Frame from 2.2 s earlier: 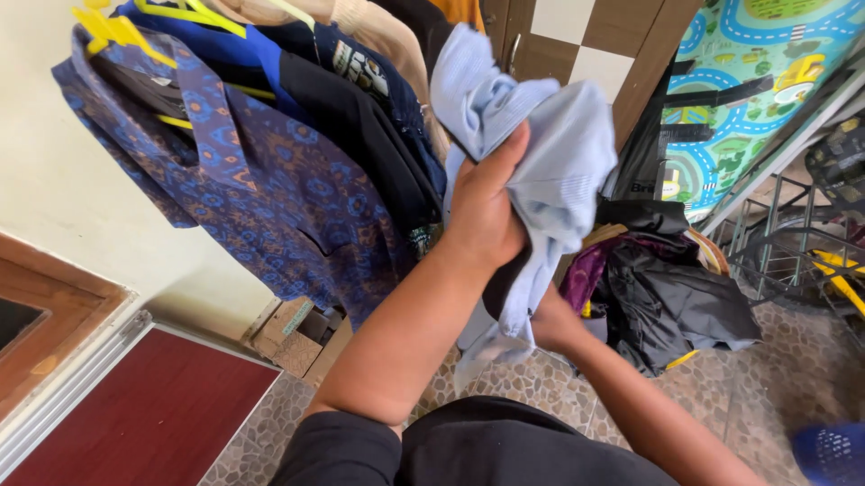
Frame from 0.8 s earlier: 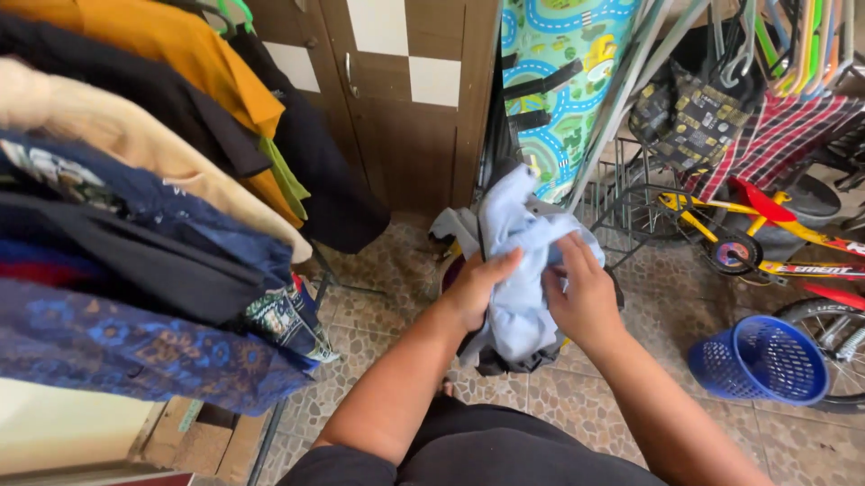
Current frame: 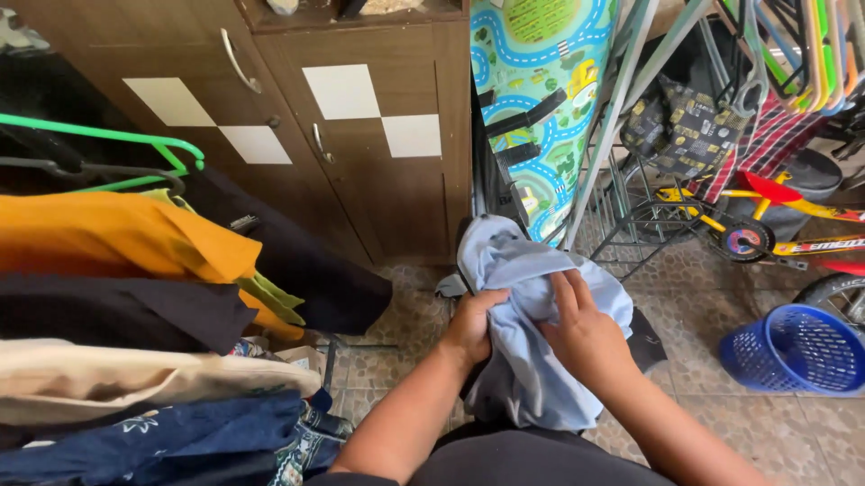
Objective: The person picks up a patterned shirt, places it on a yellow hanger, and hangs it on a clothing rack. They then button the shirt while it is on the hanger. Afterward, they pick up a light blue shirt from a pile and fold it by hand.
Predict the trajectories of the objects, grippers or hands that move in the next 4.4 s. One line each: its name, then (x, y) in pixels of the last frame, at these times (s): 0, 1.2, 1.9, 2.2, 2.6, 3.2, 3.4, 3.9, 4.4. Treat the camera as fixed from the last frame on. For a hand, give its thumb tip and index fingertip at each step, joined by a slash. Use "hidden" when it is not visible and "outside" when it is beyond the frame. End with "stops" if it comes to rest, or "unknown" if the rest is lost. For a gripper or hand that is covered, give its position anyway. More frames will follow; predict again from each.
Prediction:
light blue shirt: (538, 321) (560, 330) (561, 323) (566, 312) (575, 299) (581, 327) (574, 322) (580, 340) (577, 351)
left hand: (523, 284)/(514, 276) (562, 311)/(542, 280) (549, 297)/(548, 271) (520, 278)/(551, 269) (481, 285)/(467, 268) (597, 274)/(585, 271) (547, 254)/(540, 251) (588, 275)/(594, 275) (585, 285)/(582, 293)
right hand: (547, 325)/(554, 268) (602, 316)/(595, 284) (584, 330)/(567, 302) (595, 308)/(589, 310) (753, 237)/(756, 232) (615, 288)/(626, 249) (653, 285)/(651, 261) (635, 285)/(635, 261) (633, 277)/(628, 260)

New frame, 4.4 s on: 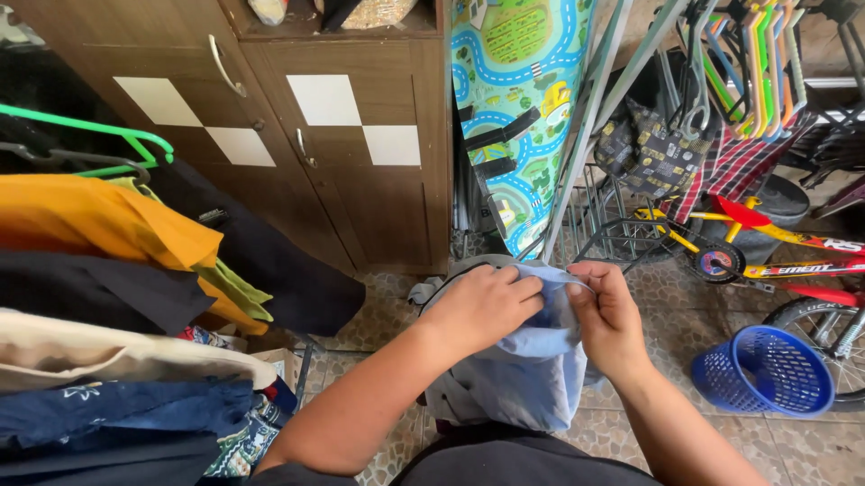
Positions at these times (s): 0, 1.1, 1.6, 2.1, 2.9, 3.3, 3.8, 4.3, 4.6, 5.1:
light blue shirt: (520, 358) (517, 354) (517, 350) (524, 358) (519, 352) (519, 362) (522, 346) (516, 338) (521, 334) (522, 342)
left hand: (529, 294)/(527, 302) (539, 285)/(537, 296) (547, 276)/(546, 277) (548, 280)/(564, 290) (538, 284)/(540, 282) (547, 303)/(549, 309) (503, 340)/(514, 268) (483, 300)/(494, 288) (490, 295)/(500, 291) (501, 322)/(507, 289)
right hand: (577, 288)/(573, 272) (581, 294)/(570, 290) (571, 315)/(560, 304) (567, 303)/(562, 297) (574, 313)/(569, 314) (560, 320)/(565, 315) (571, 302)/(576, 302) (619, 279)/(607, 272) (612, 297)/(594, 286) (594, 291)/(587, 291)

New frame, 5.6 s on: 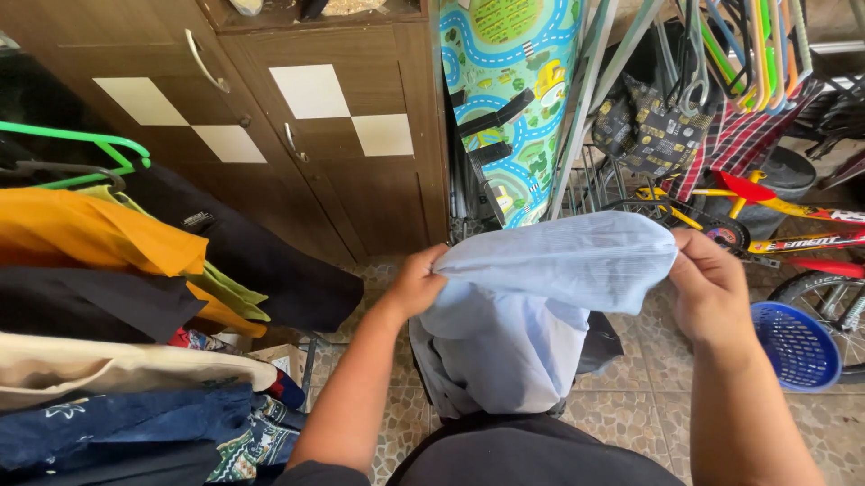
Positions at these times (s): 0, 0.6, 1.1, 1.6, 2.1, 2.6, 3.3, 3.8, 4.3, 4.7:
light blue shirt: (520, 311) (515, 328) (518, 320) (518, 322) (518, 312) (516, 307) (505, 328) (508, 333) stops
left hand: (449, 276)/(456, 272) (479, 288)/(472, 264) (470, 271)/(472, 262) (496, 281)/(493, 262) (476, 259)/(482, 255) (506, 267)/(512, 261) (507, 256)/(513, 261) (527, 285)/(527, 290) (503, 266)/(509, 272) (504, 277)/(510, 287)
right hand: (660, 252)/(657, 263) (620, 273)/(620, 263) (595, 278)/(587, 251) (566, 277)/(558, 268) (619, 259)/(613, 248) (624, 252)/(631, 252) (547, 286)/(557, 263) (563, 288)/(570, 268) (544, 288)/(565, 274) (534, 303)/(541, 312)

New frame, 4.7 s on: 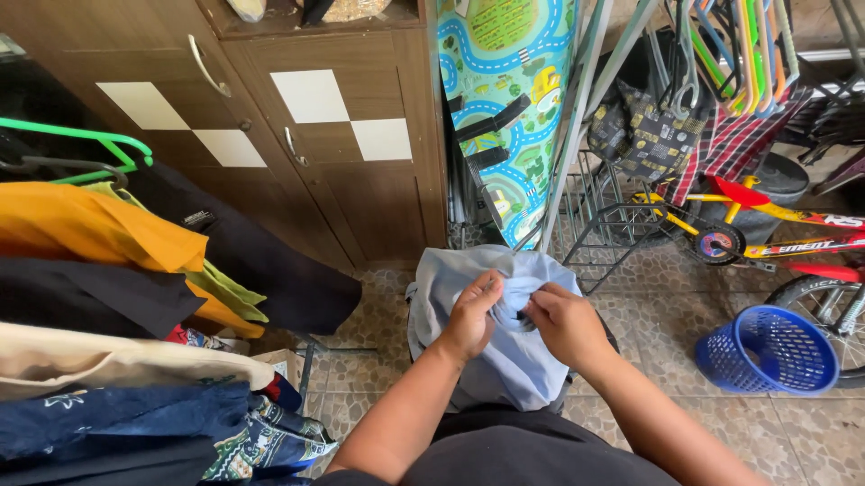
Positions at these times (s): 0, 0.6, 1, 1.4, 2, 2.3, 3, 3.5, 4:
light blue shirt: (503, 337) (504, 327) (509, 309) (500, 322) (503, 333) (501, 332) (503, 330) (505, 329) (500, 341)
left hand: (499, 279)/(505, 289) (478, 293)/(487, 271) (445, 271)/(449, 244) (528, 283)/(527, 288) (521, 284)/(526, 275) (513, 281)/(519, 280) (505, 275)/(515, 278) (483, 278)/(475, 278) (525, 297)/(512, 296)
right hand: (529, 305)/(537, 313) (566, 290)/(556, 294) (636, 255)/(639, 253) (544, 298)/(531, 298) (564, 277)/(564, 266) (562, 270)/(556, 263) (552, 283)/(543, 276) (608, 261)/(608, 256) (581, 293)/(572, 296)

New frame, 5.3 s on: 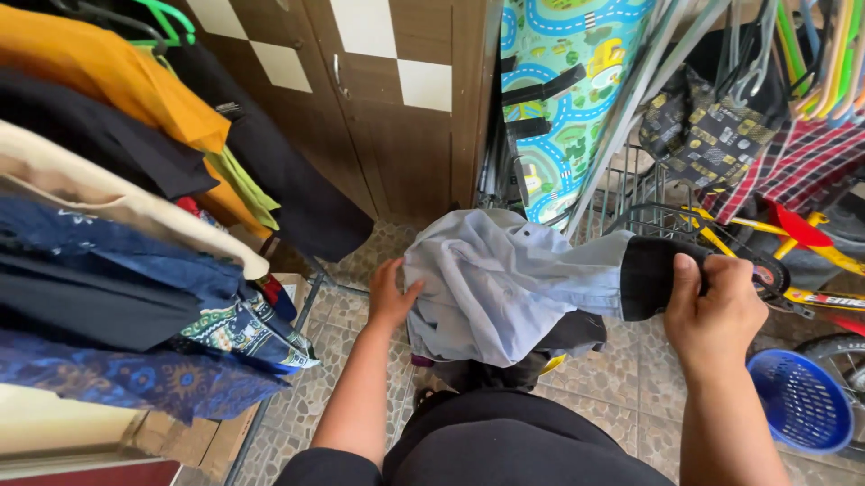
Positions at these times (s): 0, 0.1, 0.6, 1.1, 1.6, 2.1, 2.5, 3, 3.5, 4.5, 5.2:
light blue shirt: (503, 283) (496, 287) (481, 286) (488, 248) (511, 201) (428, 252) (434, 247) (457, 252) (431, 247) (437, 226) (484, 231)
left hand: (423, 279)/(404, 259) (419, 290)/(403, 279) (452, 266)/(448, 262) (452, 291)/(404, 233) (367, 257)/(365, 236) (419, 237)/(422, 199) (400, 213)/(403, 203) (427, 247)/(436, 230) (420, 203)/(432, 192) (416, 186)/(437, 170) (481, 192)/(494, 179)
right hand: (680, 263)/(706, 271) (653, 262)/(673, 265) (498, 308)/(530, 246) (541, 213)/(525, 195) (593, 164)/(599, 150) (449, 238)/(457, 225) (478, 198)/(485, 204) (497, 202)/(510, 207) (449, 224)/(454, 224) (544, 202)/(528, 191) (578, 229)/(581, 222)

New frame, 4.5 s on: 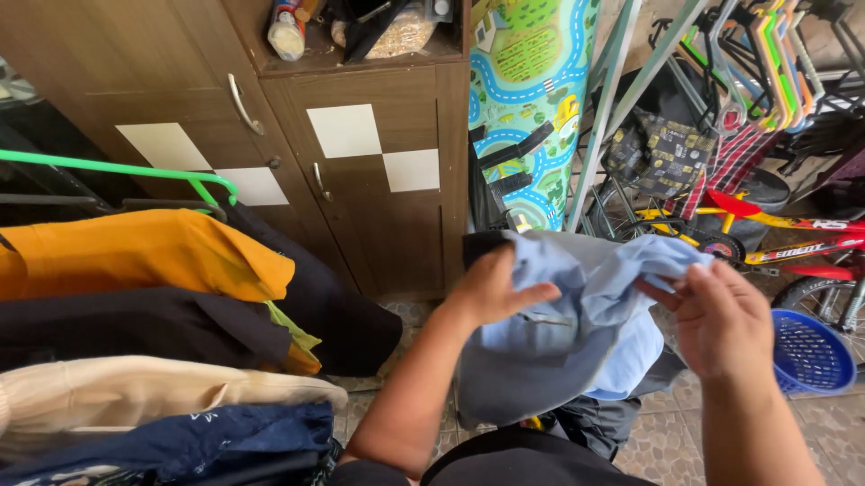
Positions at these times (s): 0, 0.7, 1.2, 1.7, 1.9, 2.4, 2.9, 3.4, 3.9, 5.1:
light blue shirt: (574, 324) (612, 312) (637, 335) (594, 360) (593, 355) (594, 358) (598, 364) (617, 344) (620, 321) (665, 337)
left hand: (555, 292)/(533, 263) (600, 275)/(603, 258) (604, 313)/(565, 311) (578, 283)/(580, 276) (577, 275)/(576, 276) (582, 268)/(577, 274) (592, 298)/(596, 281) (599, 317)/(614, 291) (528, 259)/(525, 262) (705, 305)/(694, 254)
right hand: (690, 272)/(665, 265) (716, 286)/(716, 279) (775, 261)/(788, 257) (622, 287)/(644, 261) (629, 284)/(636, 263) (595, 306)/(582, 296) (609, 319)/(618, 323) (657, 296)/(663, 304) (828, 269)/(818, 283) (719, 244)/(713, 262)

